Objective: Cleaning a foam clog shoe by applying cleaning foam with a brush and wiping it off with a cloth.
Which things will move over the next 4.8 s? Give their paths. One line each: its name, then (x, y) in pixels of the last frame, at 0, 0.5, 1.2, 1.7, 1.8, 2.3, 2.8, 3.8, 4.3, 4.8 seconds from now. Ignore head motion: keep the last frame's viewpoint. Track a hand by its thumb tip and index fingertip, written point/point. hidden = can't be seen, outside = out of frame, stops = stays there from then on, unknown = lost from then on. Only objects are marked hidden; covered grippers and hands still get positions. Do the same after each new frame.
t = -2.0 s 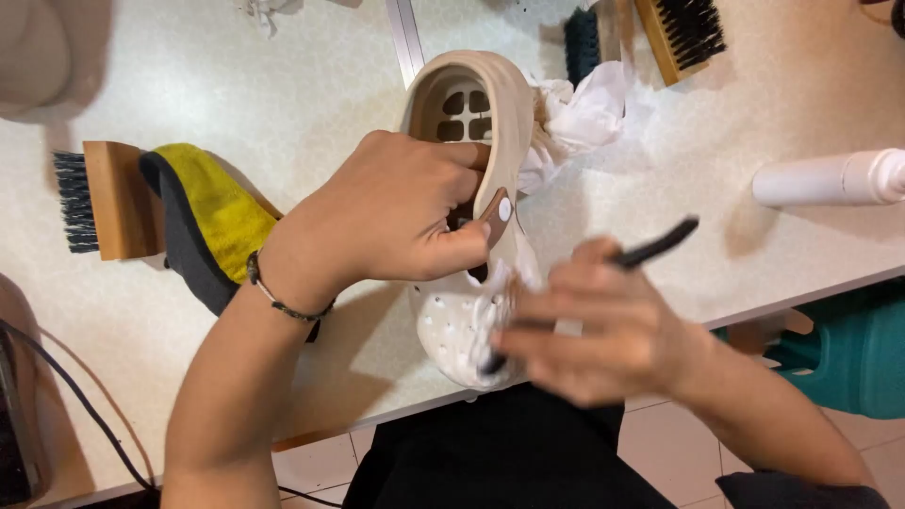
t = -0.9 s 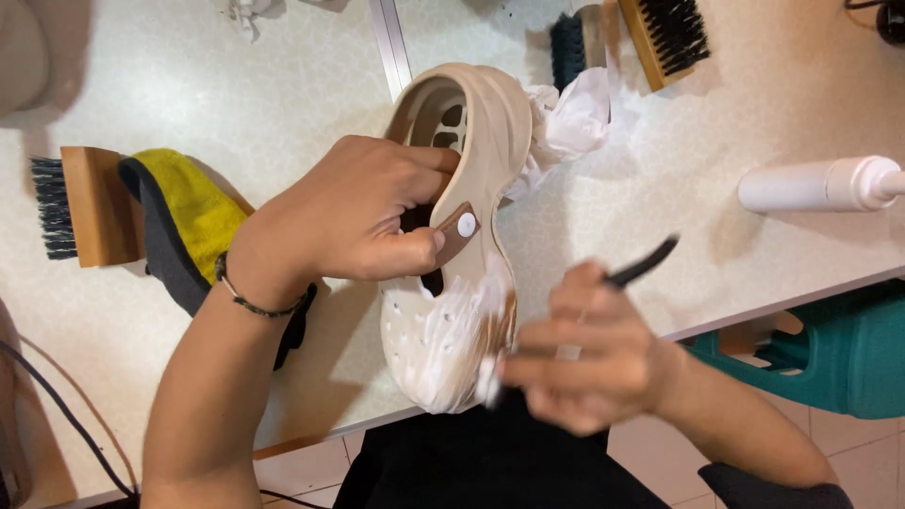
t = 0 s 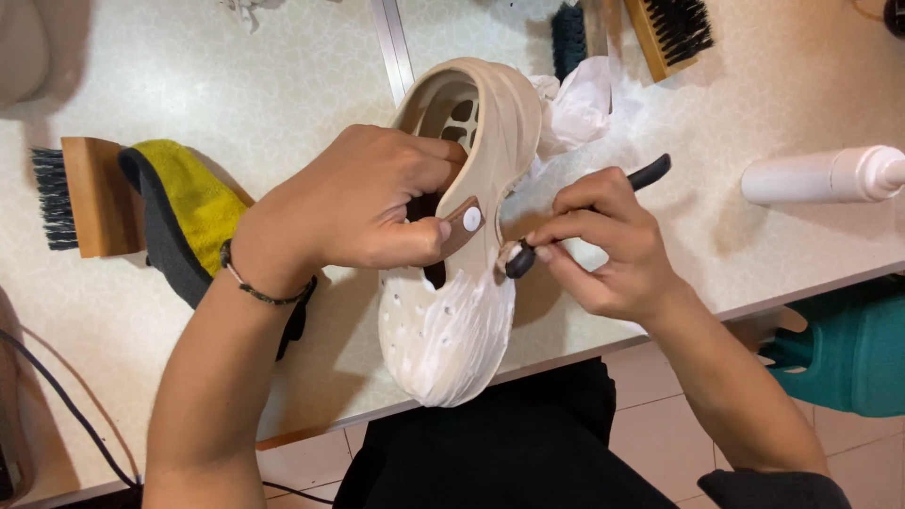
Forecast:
beige foam clog: (457, 235) (454, 234) (460, 236) (454, 237) (448, 241) (453, 237) (453, 235) (461, 236) (456, 241) (443, 250)
long black-handled brush: (590, 209) (573, 218) (601, 222) (581, 215) (563, 279) (573, 210) (570, 234) (602, 228) (595, 222) (575, 253)
left hand: (468, 221)/(402, 217) (461, 220)/(410, 216) (475, 229)/(420, 220) (457, 230)/(410, 218) (462, 222)/(400, 219) (467, 226)/(404, 219) (459, 225)/(402, 218) (471, 230)/(419, 225) stops
right hand: (539, 242)/(536, 239) (512, 252)/(507, 244) (515, 254)/(510, 241) (526, 243)/(526, 235) (503, 315)/(498, 310) (511, 237)/(512, 231) (509, 270)/(507, 263) (519, 247)/(518, 236) (527, 236)/(522, 226) (526, 266)/(521, 263)

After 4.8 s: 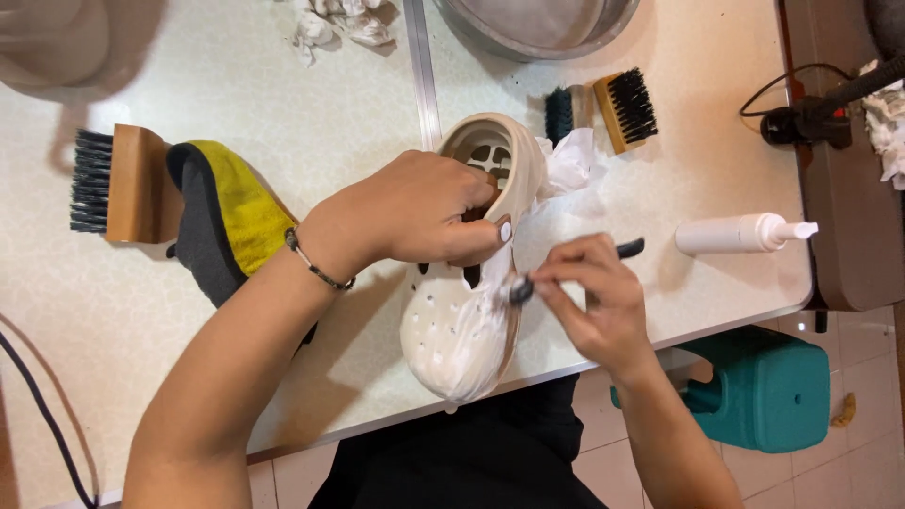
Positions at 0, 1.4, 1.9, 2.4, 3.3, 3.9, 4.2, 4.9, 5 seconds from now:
beige foam clog: (474, 257) (490, 248) (489, 242) (488, 243) (489, 241) (485, 245) stops
long black-handled brush: (577, 267) (583, 314) (602, 321) (592, 345) (580, 367) (594, 305) (591, 331) (597, 302) (578, 348)
left hand: (492, 237)/(451, 239) (500, 231)/(446, 229) (493, 225)/(448, 222) (496, 236)/(454, 232) (501, 230)/(452, 233) (504, 239)/(446, 234) (502, 245)/(454, 237) (505, 245)/(451, 241) (513, 246)/(457, 242)
right hand: (535, 277)/(532, 274) (533, 335)/(520, 337) (542, 336)/(538, 341) (536, 358)/(531, 364) (526, 389)/(515, 383) (533, 324)/(532, 325) (525, 368)/(525, 355) (524, 317)/(515, 318) (516, 384)/(501, 380)

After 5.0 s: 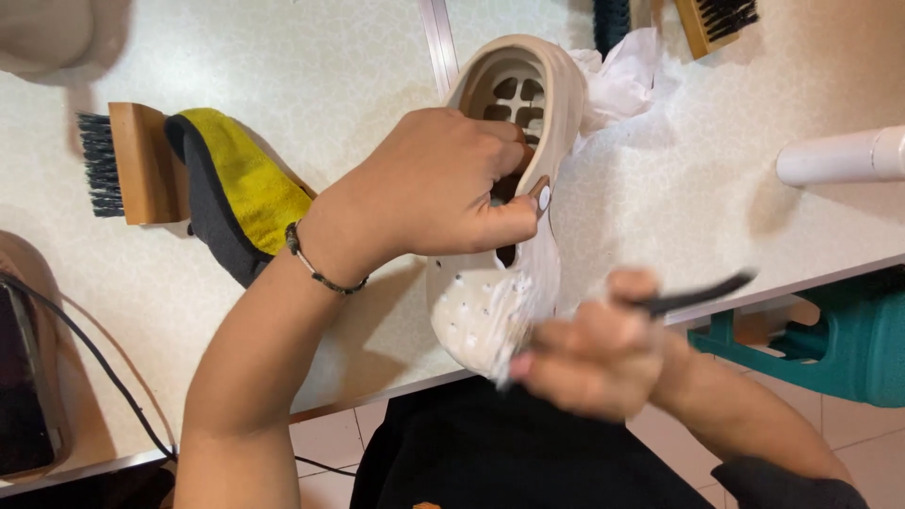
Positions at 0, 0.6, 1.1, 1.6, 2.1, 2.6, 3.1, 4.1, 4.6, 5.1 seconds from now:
long black-handled brush: (626, 320) (636, 284) (638, 289) (653, 264) (643, 277) (614, 324) (608, 298) (631, 197) (600, 310) (637, 237)
left hand: (541, 202)/(476, 199) (532, 207)/(472, 200) (538, 204)/(475, 199) (535, 204)/(471, 203) (534, 205)/(475, 198) (534, 201)/(471, 198) (511, 194)/(448, 192) (498, 185)/(453, 180) (518, 197)/(463, 192) (519, 196)/(460, 188)
right hand: (550, 360)/(533, 354) (548, 346)/(524, 323) (525, 329)/(515, 322) (550, 262)/(524, 274) (581, 260)/(526, 289) (507, 336)/(532, 353) (546, 320)/(555, 343) (575, 193)/(588, 216) (542, 292)/(533, 317) (577, 240)/(591, 279)

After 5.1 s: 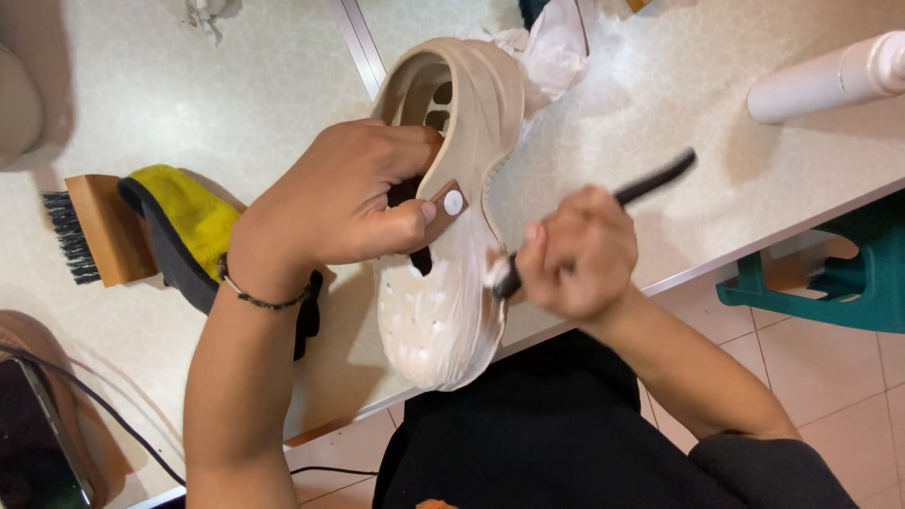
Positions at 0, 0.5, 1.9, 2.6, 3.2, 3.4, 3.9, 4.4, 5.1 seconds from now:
long black-handled brush: (594, 218) (614, 247) (599, 174) (560, 236) (578, 270) (562, 277) (591, 206) (606, 261) (568, 171)
right hand: (533, 231)/(556, 268) (534, 277)/(547, 312) (485, 233)/(518, 255) (486, 234)/(514, 279) (485, 282)/(519, 325) (492, 269)/(519, 316) (510, 243)/(525, 264) (531, 269)/(545, 310) (520, 164)/(547, 216)

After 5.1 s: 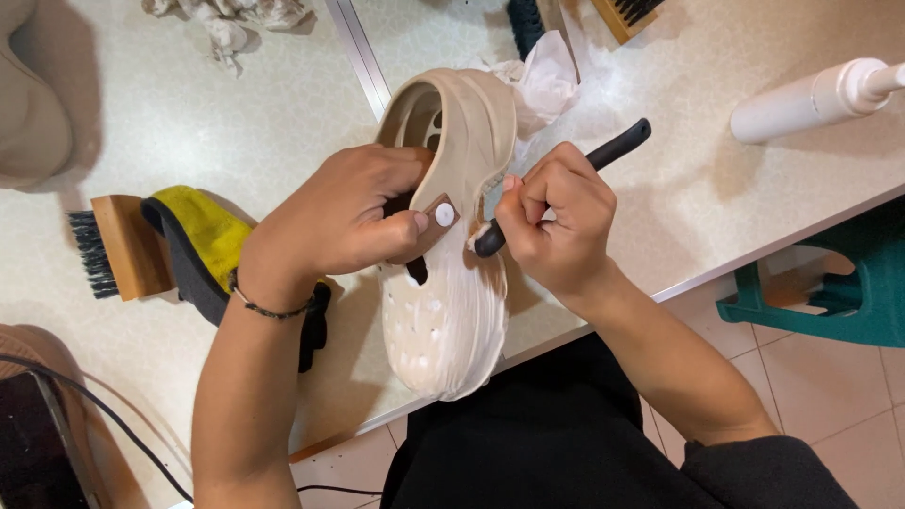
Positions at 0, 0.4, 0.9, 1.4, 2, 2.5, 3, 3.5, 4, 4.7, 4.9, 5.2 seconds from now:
beige foam clog: (447, 233) (450, 231) (444, 233) (441, 210) (412, 180) (412, 176) (406, 179) (403, 182) (409, 178) stops
long black-handled brush: (561, 185) (569, 199) (605, 266) (621, 293) (549, 220) (540, 120) (565, 156) (487, 233) (531, 165) (570, 182) (564, 267) (523, 207)
left hand: (437, 218)/(396, 220) (447, 223)/(403, 224) (449, 223)/(403, 223) (433, 205)/(391, 218) (408, 163)/(378, 205) (418, 165)/(397, 192) (420, 166)/(391, 193) (414, 167)/(393, 190) (418, 160)/(395, 189) (428, 159)/(401, 192) stops
right hand: (517, 180)/(543, 227) (533, 195)/(549, 242) (547, 282)/(542, 304) (551, 303)/(567, 341) (465, 236)/(504, 283) (458, 177)/(486, 224) (468, 207)/(494, 247) (427, 247)/(468, 293) (428, 192)/(470, 236) (481, 206)/(514, 255) (477, 283)/(524, 324) (428, 228)/(466, 264)

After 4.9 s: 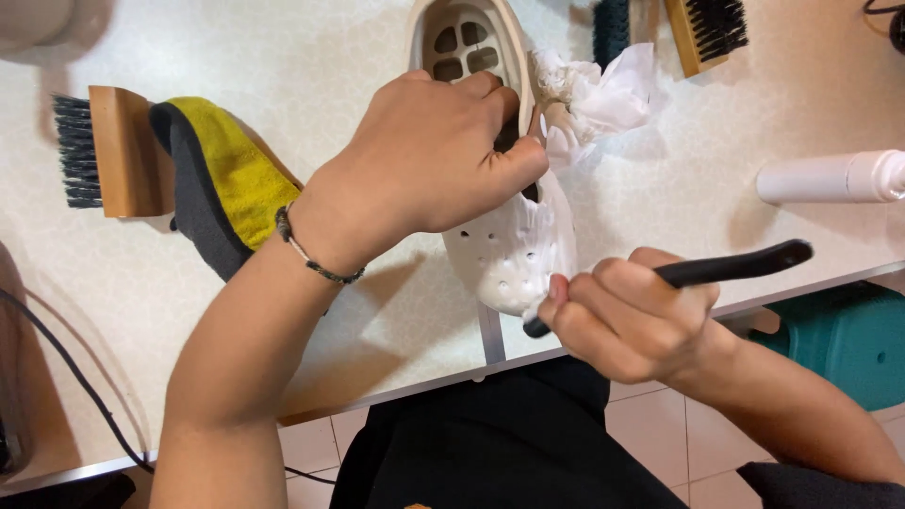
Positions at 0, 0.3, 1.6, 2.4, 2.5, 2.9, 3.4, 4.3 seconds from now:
long black-handled brush: (662, 281) (639, 211) (586, 280) (591, 297) (610, 265) (613, 364) (658, 337) (651, 339)
left hand: (537, 136)/(480, 157) (531, 136)/(477, 159) (543, 134)/(484, 156) (543, 137)/(481, 161) (544, 136)/(482, 155) (544, 138)/(482, 154) (528, 129)/(468, 155) (526, 112)/(469, 142)
right hand: (562, 278)/(595, 329) (530, 210)/(550, 256) (519, 281)/(492, 256) (544, 323)/(526, 320) (535, 291)/(507, 271) (558, 361)/(529, 317) (600, 315)/(605, 312) (590, 305)/(597, 301)

